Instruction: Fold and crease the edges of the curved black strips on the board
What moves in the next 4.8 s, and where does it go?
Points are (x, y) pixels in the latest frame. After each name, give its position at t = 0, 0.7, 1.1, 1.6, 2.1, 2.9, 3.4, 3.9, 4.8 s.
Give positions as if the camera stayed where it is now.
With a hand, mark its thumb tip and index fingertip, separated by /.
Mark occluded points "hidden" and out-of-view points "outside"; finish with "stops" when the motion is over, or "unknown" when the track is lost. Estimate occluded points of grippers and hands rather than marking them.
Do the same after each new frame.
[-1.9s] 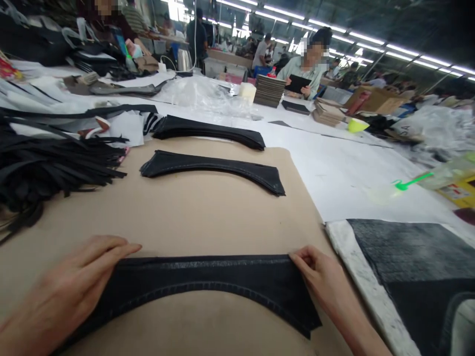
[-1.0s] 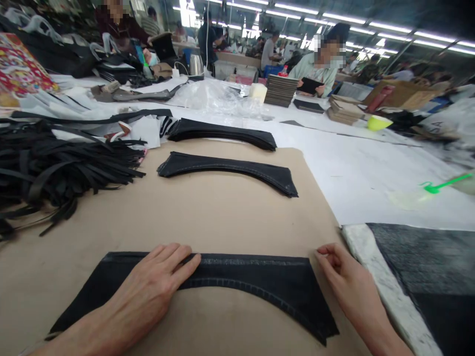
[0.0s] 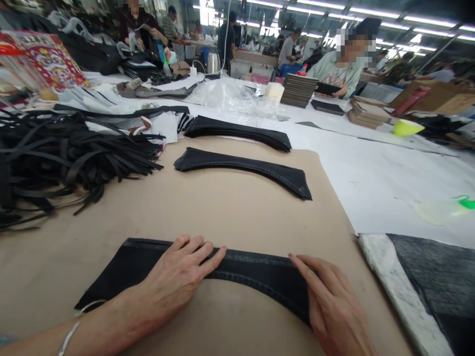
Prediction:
curved black fabric strip: (221, 265) (208, 263) (184, 262) (188, 264) (187, 264) (190, 264) (189, 264) (187, 261) (187, 268)
left hand: (204, 263)/(226, 251) (178, 250)/(198, 240) (155, 255)/(173, 248) (147, 263)/(168, 250) (147, 264)/(166, 248) (147, 267)/(169, 250) (147, 266)/(164, 249) (108, 247)/(129, 241) (122, 241)/(135, 237)
right hand: (313, 286)/(290, 261) (249, 275)/(224, 256) (210, 263)/(184, 250) (193, 260)/(175, 248) (187, 262)/(168, 253) (196, 264)/(175, 250) (196, 266)/(175, 249) (197, 264)/(169, 251) (162, 241)/(157, 246)

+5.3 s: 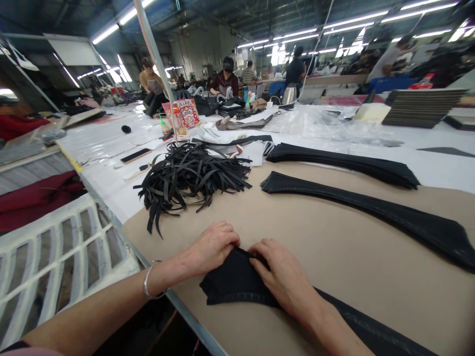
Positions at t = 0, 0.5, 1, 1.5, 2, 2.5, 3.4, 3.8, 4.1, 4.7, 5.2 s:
curved black fabric strip: (289, 297) (289, 297) (290, 298) (290, 301) (305, 302) (308, 304) (316, 308) (315, 308) (322, 309) (324, 310) (337, 318)
left hand: (230, 243)/(238, 251) (240, 249)/(242, 253) (234, 247)/(236, 254) (228, 254)/(234, 252) (234, 260)/(250, 257) (239, 265)/(255, 262) (259, 282)/(283, 280) unknown
right hand: (256, 257)/(248, 257) (255, 254)/(248, 260) (259, 262)/(248, 262) (255, 271)/(247, 264) (261, 268)/(252, 261) (284, 283)/(276, 279) (288, 285)/(285, 284) (322, 302)/(323, 308) (334, 313)/(321, 306) (333, 312)/(322, 303) (356, 317)/(347, 318)

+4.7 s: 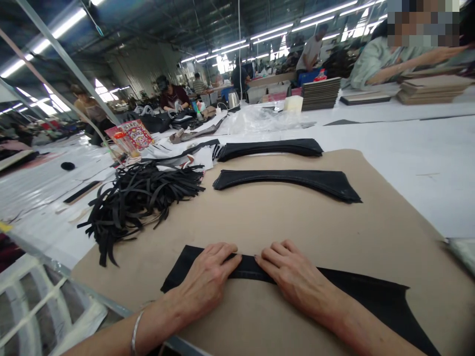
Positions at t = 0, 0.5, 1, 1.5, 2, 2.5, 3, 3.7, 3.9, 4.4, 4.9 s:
curved black fabric strip: (258, 269) (267, 270) (275, 273) (272, 272) (285, 275) (287, 276) (288, 276) (295, 279) (296, 280) (298, 278) (293, 279)
left hand: (228, 266)/(246, 260) (241, 270)/(258, 260) (244, 271)/(269, 261) (240, 261)/(258, 259) (271, 274)/(288, 264) (270, 276)/(291, 266) (275, 277)/(295, 270) (291, 279)/(312, 271) (294, 281)/(316, 273) (301, 282)/(323, 279) (315, 284)/(331, 283)
right hand: (266, 268)/(258, 264) (279, 264)/(274, 268) (296, 273)/(284, 272) (294, 275)/(285, 270) (301, 271)/(297, 271) (319, 278)/(310, 274) (320, 281)/(310, 274) (341, 281)/(329, 275) (361, 286)/(343, 279) (366, 293)/(345, 280) (392, 293)/(367, 286)

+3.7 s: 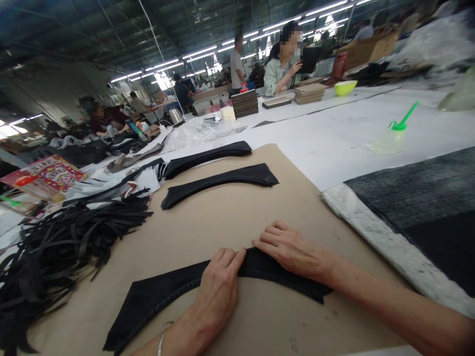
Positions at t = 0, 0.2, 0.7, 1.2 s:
left hand: (231, 267)/(246, 252) (235, 267)/(250, 252) (239, 265)/(255, 255) (249, 261)/(261, 255)
right hand: (263, 250)/(256, 249) (275, 248)/(267, 248) (280, 251)/(268, 248) (292, 244)/(281, 245)

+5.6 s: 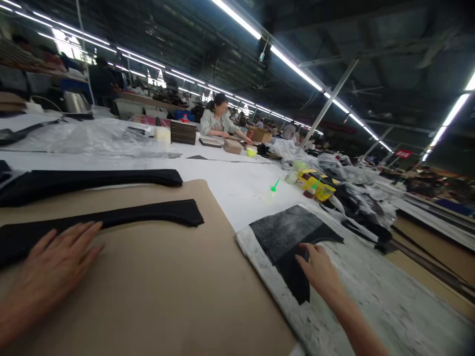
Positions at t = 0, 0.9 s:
curved black fabric strip: (100, 219) (157, 226)
curved black fabric strip: (303, 243) (327, 249)
left hand: (98, 249)/(102, 225) (275, 299)/(287, 300)
right hand: (298, 254)/(296, 247) (319, 283)/(312, 285)

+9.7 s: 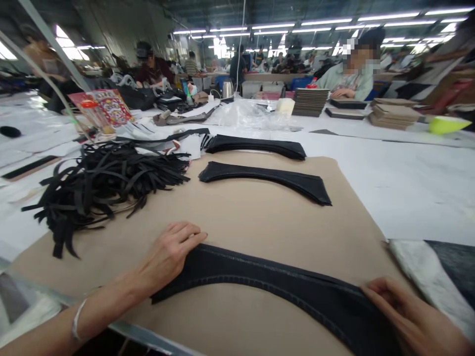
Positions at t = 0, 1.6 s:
left hand: (184, 239)/(205, 237) (241, 277)/(248, 271)
right hand: (363, 288)/(367, 293) (288, 290)/(263, 271)

